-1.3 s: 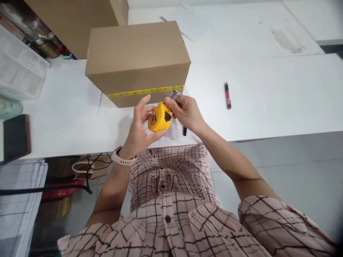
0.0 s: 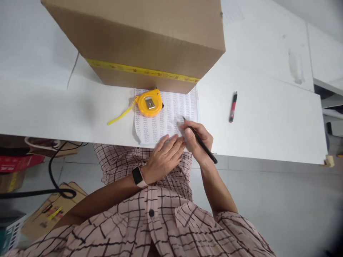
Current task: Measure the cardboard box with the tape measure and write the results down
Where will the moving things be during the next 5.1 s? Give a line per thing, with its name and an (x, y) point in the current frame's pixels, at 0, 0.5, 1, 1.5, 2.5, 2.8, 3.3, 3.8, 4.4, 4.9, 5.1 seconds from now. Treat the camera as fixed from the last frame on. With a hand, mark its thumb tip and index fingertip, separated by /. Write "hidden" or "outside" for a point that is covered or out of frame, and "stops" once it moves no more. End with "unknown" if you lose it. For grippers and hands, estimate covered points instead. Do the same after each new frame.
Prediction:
black pen: (201, 142) (221, 146) (209, 146) (217, 140) (214, 139) (215, 139) (217, 139) stops
right hand: (186, 129)/(184, 126) (193, 128)/(196, 137) (185, 132)/(188, 131) (188, 132)/(195, 138) (187, 132)/(193, 139) (189, 132)/(194, 139) (189, 131)/(196, 138) stops

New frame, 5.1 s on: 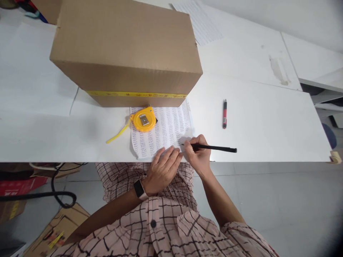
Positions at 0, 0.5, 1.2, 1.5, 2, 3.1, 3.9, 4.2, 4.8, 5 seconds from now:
yellow tape measure: (144, 119) (144, 119) (151, 124) (160, 132) outside outside (146, 127) (148, 127) (2, 69) hidden
cardboard box with yellow tape stripe: (129, 56) (129, 56) (129, 56) (129, 56) (129, 56) (129, 56) (129, 56) (129, 56) (135, 61) (136, 46)
black pen: (211, 147) (216, 148) (179, 140) stops
left hand: (177, 164)/(182, 154) (177, 164)/(183, 154) (158, 132)/(151, 111) (166, 139)/(161, 100) outside outside (135, 124)/(158, 119) (143, 125)/(163, 120) outside/(0, 35) unknown
right hand: (185, 142)/(192, 147) (191, 138)/(195, 143) (196, 122)/(189, 113) (182, 115)/(173, 126) (199, 24)/(205, 30) (185, 28)/(192, 43) outside/(155, 12) outside (180, 38)/(180, 16) outside/(182, 5)

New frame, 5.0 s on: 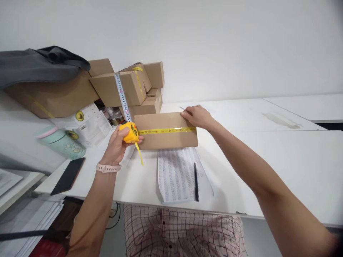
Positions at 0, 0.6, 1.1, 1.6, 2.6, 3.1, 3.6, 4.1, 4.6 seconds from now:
yellow tape measure: (129, 133) (175, 177) (177, 177) (171, 189) (175, 187) (171, 171) (169, 169) stops
cardboard box with yellow tape stripe: (166, 131) (165, 125) (164, 125) (162, 138) stops
black pen: (196, 181) (196, 181) (196, 181) (196, 181) (196, 181) (204, 181) (216, 178) (219, 185) (227, 188)
left hand: (131, 130)/(131, 126) (180, 177)/(176, 166) (182, 178)/(177, 165) (176, 200)/(169, 177) (181, 199)/(167, 171) (177, 179)/(168, 161) (205, 216)/(203, 198) (202, 210)/(206, 197) (201, 208)/(202, 196)
right hand: (182, 113)/(183, 117) (174, 100)/(177, 111) (171, 103)/(177, 109) (172, 121)/(179, 121) (183, 148)/(185, 149) (201, 175)/(198, 171) (215, 177)/(213, 179) (201, 179)/(204, 191) (203, 186)/(210, 192)

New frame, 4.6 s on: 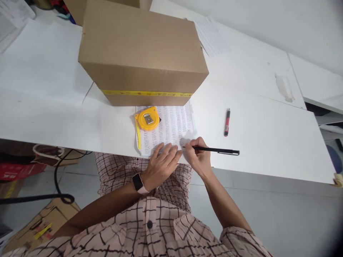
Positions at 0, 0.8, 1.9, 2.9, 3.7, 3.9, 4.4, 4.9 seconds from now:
yellow tape measure: (148, 119) (148, 119) (148, 119) (148, 119) (148, 119) (149, 119) (162, 128) outside
black pen: (212, 150) (208, 150) (210, 149) (211, 148) (201, 148) (186, 135) (181, 154) (181, 154)
left hand: (177, 160)/(181, 152) (177, 160)/(182, 151) (177, 161)/(181, 152) (177, 161)/(181, 152) (178, 161)/(180, 152) (156, 134)/(155, 122) (168, 143)/(164, 111) outside
right hand: (186, 143)/(191, 149) (184, 145)/(188, 149) (186, 144)/(190, 149) (187, 142)/(191, 148) (195, 133)/(192, 130) (194, 128)/(187, 121) (182, 114)/(166, 121) (211, 13)/(216, 23)

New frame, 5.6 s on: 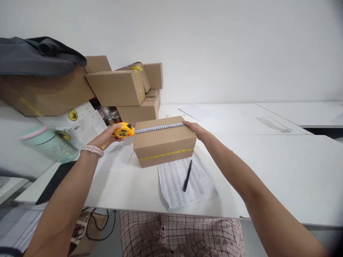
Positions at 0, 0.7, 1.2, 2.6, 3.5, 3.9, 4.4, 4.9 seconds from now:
yellow tape measure: (124, 131) (186, 196) (195, 192) (174, 180) (184, 189) (177, 201) (180, 203) (178, 190)
cardboard box with yellow tape stripe: (165, 141) (165, 141) (165, 141) (165, 127) (164, 127) (165, 142) (168, 144) (168, 144)
left hand: (126, 126)/(129, 128) (189, 192)/(187, 179) (197, 182)/(194, 170) (182, 182)/(175, 168) (191, 195)/(181, 176) (185, 211)/(175, 185) (188, 219)/(179, 188) (185, 203)/(170, 175)
right hand: (182, 121)/(182, 127) (162, 116)/(167, 119) (172, 117)/(172, 121) (175, 99)/(176, 111) (171, 102)/(176, 113) (174, 127)/(180, 124) (199, 106)/(190, 118) (182, 161)/(191, 171)

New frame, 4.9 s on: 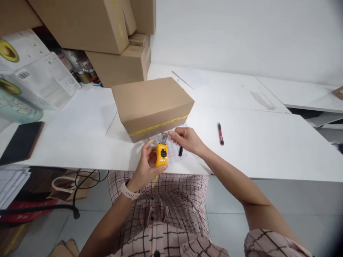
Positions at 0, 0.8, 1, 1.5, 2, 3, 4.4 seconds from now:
yellow tape measure: (162, 155) (156, 143) stops
black pen: (181, 149) (202, 143) (225, 150) (211, 149) (211, 157) (210, 155) (210, 152)
left hand: (167, 165)/(154, 141) (183, 174)/(185, 162) (185, 175)/(188, 164) stops
right hand: (168, 128)/(177, 139) (205, 144)/(200, 140) (209, 141)/(201, 142) (192, 149)/(193, 151) (190, 155)/(196, 160) stops

